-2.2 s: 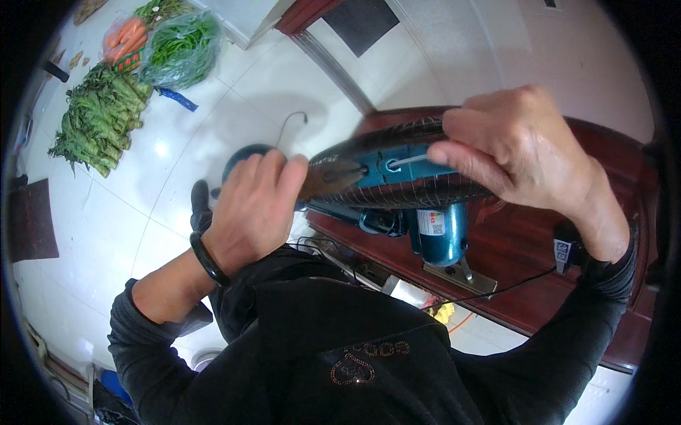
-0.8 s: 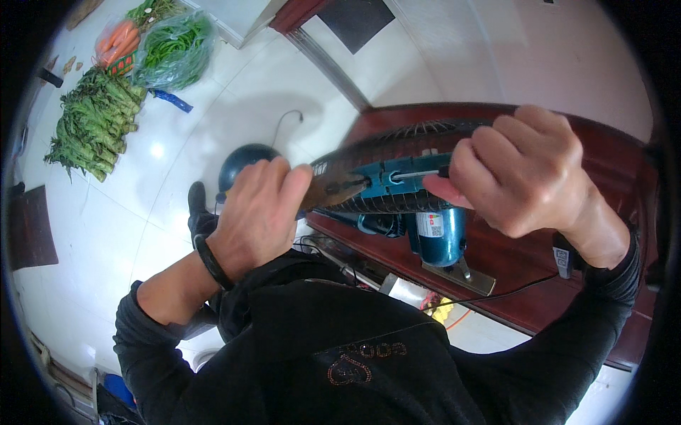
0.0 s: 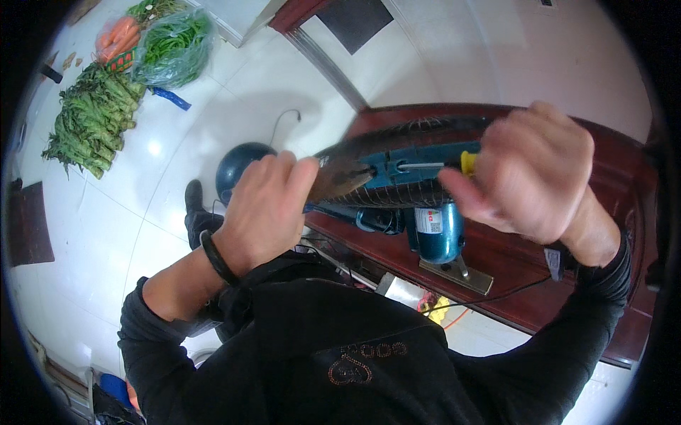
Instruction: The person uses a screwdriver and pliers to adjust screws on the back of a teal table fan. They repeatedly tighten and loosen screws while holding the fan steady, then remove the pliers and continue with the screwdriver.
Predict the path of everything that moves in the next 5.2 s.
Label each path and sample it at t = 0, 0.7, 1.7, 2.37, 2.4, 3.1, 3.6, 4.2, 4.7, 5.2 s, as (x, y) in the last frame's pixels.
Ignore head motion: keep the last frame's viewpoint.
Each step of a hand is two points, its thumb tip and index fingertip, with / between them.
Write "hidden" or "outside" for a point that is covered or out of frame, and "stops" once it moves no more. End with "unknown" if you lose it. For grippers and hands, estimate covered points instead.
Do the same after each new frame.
yellow-handled screwdriver: (464, 164) (462, 160) (515, 188) (452, 241) (451, 240) (464, 200) (464, 204) (420, 191) (409, 191) (420, 190)
pliers with blue and yellow handles: (325, 182) (320, 184) (208, 197) (262, 267) (261, 261) (286, 202) (284, 199) (285, 203) (283, 204) (291, 203)
teal electric fan: (422, 170) (422, 169) (420, 192) (420, 192) (420, 192) (420, 192) (413, 185) (408, 180) (400, 178) (402, 184)
left hand: (290, 196)/(309, 172) (288, 198)/(306, 171) (237, 225)/(231, 166) (277, 338)/(288, 244) (268, 318)/(279, 235) (253, 215)/(266, 174) (258, 211)/(268, 180) (264, 215)/(267, 183) (266, 214)/(266, 185) (267, 215)/(275, 183)
right hand: (449, 165)/(482, 158) (444, 164)/(475, 150) (500, 222)/(522, 181) (446, 263)/(466, 238) (446, 261)/(465, 237) (456, 224)/(473, 196) (461, 229)/(481, 201) (427, 206)/(449, 188) (408, 205)/(436, 185) (414, 212)/(467, 191)

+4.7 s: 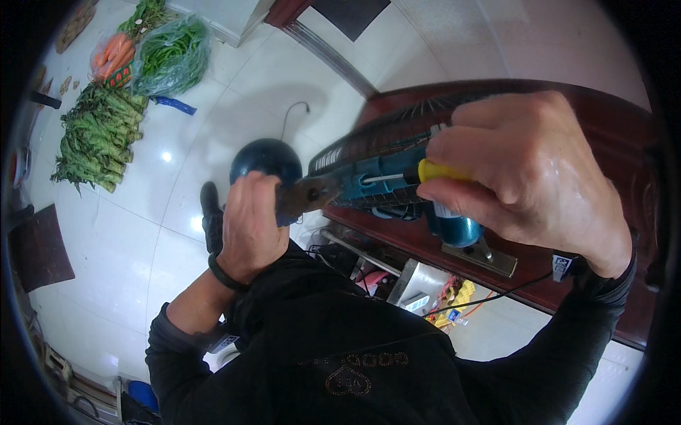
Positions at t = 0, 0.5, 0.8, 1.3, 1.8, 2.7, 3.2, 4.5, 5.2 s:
yellow-handled screwdriver: (422, 172) (435, 170) (429, 164) (447, 160) (450, 161) (453, 155) (414, 162) (455, 180) (457, 180)
pliers with blue and yellow handles: (295, 198) (302, 196) (304, 193) (309, 190) (311, 187) (311, 185) (356, 193) (301, 200) (302, 192)
teal electric fan: (413, 159) (416, 166) (414, 161) (424, 161) (426, 161) (429, 159) (427, 148) (418, 174) (423, 166)
left hand: (279, 210)/(275, 180) (280, 210)/(284, 177) (285, 210)/(286, 179) (289, 207)/(289, 178) (291, 207)/(291, 179) (292, 203)/(291, 175) (311, 206)/(314, 170) (270, 214)/(282, 163) (274, 205)/(281, 169)
right hand: (424, 188)/(452, 163) (431, 195)/(486, 168) (419, 189)/(451, 150) (442, 181)/(492, 171) (443, 160)/(495, 165) (456, 155)/(483, 143) (432, 169)/(469, 156) (463, 198)/(491, 176) (465, 198)/(492, 174)

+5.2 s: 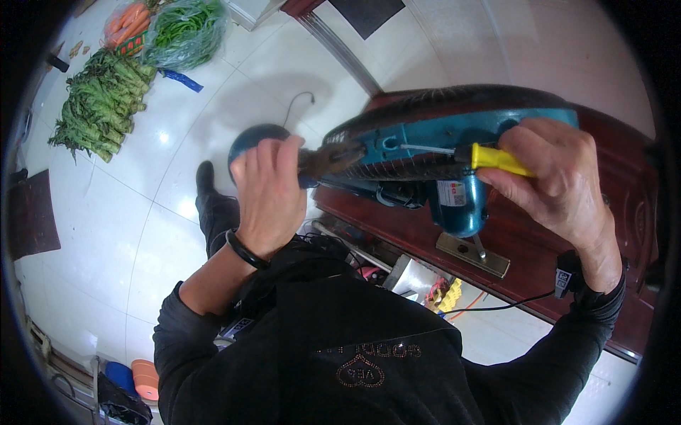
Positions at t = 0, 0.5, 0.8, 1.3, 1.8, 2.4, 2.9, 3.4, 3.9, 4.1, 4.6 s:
yellow-handled screwdriver: (473, 156) (469, 150) (454, 148) (448, 141) (456, 146) (461, 133) (458, 144) (471, 127) (463, 118) (466, 119) (459, 125)
pliers with blue and yellow handles: (314, 164) (308, 170) (305, 172) (305, 172) (314, 169) (319, 166) (320, 159) (329, 160) (325, 159) (322, 158) (345, 151)
teal electric fan: (442, 142) (447, 140) (443, 136) (441, 131) (439, 141) (441, 137) (437, 133) (445, 137) (437, 129) (442, 129) (433, 116)
left hand: (284, 174)/(297, 137) (291, 181)/(296, 147) (291, 181)/(294, 151) (290, 181)/(294, 150) (296, 182)/(304, 148) (298, 178)/(303, 145) (298, 177)/(304, 140) (304, 176)/(313, 142) (308, 175)/(311, 142) (304, 173)/(309, 140) (310, 166)/(313, 135)
right hand: (480, 172)/(505, 155) (481, 174)/(510, 151) (469, 158)/(496, 151) (459, 149)/(489, 148) (459, 159)/(503, 159) (465, 129)/(475, 126) (464, 156)/(490, 142) (472, 139)/(502, 146) (464, 114)/(479, 107) (475, 118)/(480, 115) (457, 132)/(488, 130)

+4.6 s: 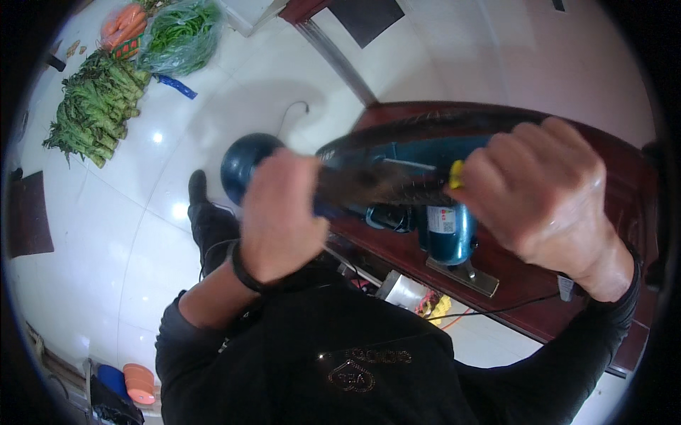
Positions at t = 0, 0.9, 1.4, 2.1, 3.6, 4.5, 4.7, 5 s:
yellow-handled screwdriver: (453, 174) (478, 208) (463, 245) (461, 241) (306, 211) (326, 217) (322, 218) (315, 218)
pliers with blue and yellow handles: (335, 186) (277, 236) (301, 197) (312, 192) (293, 194) (296, 196) (295, 193) (293, 190)
teal electric fan: (428, 161) (437, 196) (428, 195) (432, 189) (494, 204) (455, 187) (451, 179) (446, 177)
left hand: (301, 198)/(303, 170) (276, 276)/(288, 214) (279, 213)/(285, 164) (286, 206)/(291, 168) (256, 239)/(282, 181) (269, 237)/(261, 165) (269, 230)/(260, 163) (269, 222)/(263, 166)
right hand: (450, 179)/(483, 183) (485, 212)/(500, 211) (471, 250)/(485, 252) (467, 244)/(481, 248) (287, 191)/(283, 177) (302, 191)/(299, 169) (296, 191)/(295, 168) (291, 190)/(291, 168)

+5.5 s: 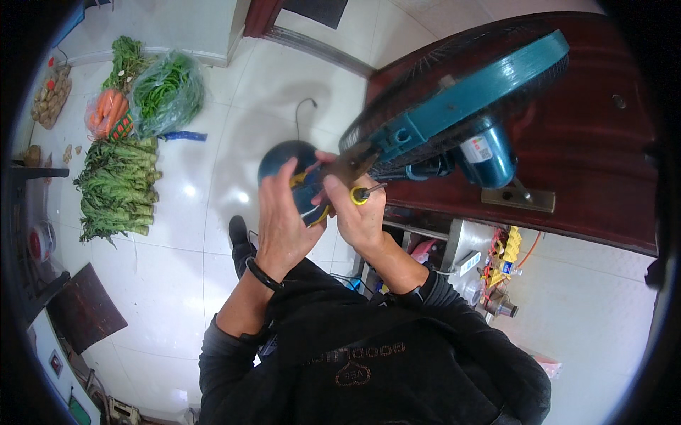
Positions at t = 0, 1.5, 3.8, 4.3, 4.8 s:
yellow-handled screwdriver: (361, 194) (368, 201) (504, 127) (437, 89) (432, 80)
left hand: (321, 208)/(294, 160) (326, 219)/(298, 169) (311, 204)/(289, 174) (315, 205)/(292, 174) (322, 206)/(296, 177)
right hand: (326, 177)/(319, 159) (331, 182)/(324, 166) (505, 145)/(512, 115) (451, 95)/(443, 77) (436, 80)/(439, 72)

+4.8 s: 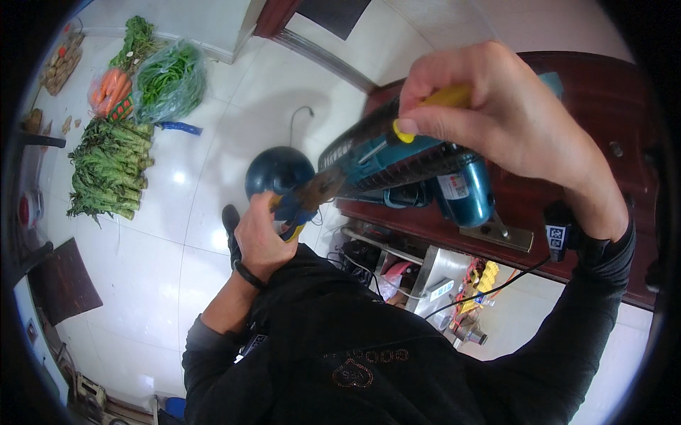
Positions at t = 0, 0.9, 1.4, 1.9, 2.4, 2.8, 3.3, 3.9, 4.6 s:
yellow-handled screwdriver: (406, 126) (416, 139) (422, 135) (416, 138) (417, 145) (429, 127) (416, 123) (422, 136) (423, 129)
pliers with blue and yellow handles: (303, 201) (310, 200) (306, 202) (308, 201) (312, 199) (318, 194) (320, 193) (329, 194) (324, 194)
left hand: (297, 223)/(275, 192) (299, 223)/(278, 194) (301, 223)/(277, 192) (302, 224)/(277, 193) (303, 223)/(280, 193) (304, 220)/(282, 187) (307, 221)/(282, 188) (310, 223)/(290, 191) (309, 220)/(287, 192)
right hand: (410, 128)/(416, 118) (412, 129)/(440, 130) (422, 130)/(443, 131) (420, 139)/(437, 132) (419, 157)/(460, 142) (419, 129)/(451, 106) (408, 133)/(438, 115) (418, 124)/(461, 123) (418, 129)/(451, 118)

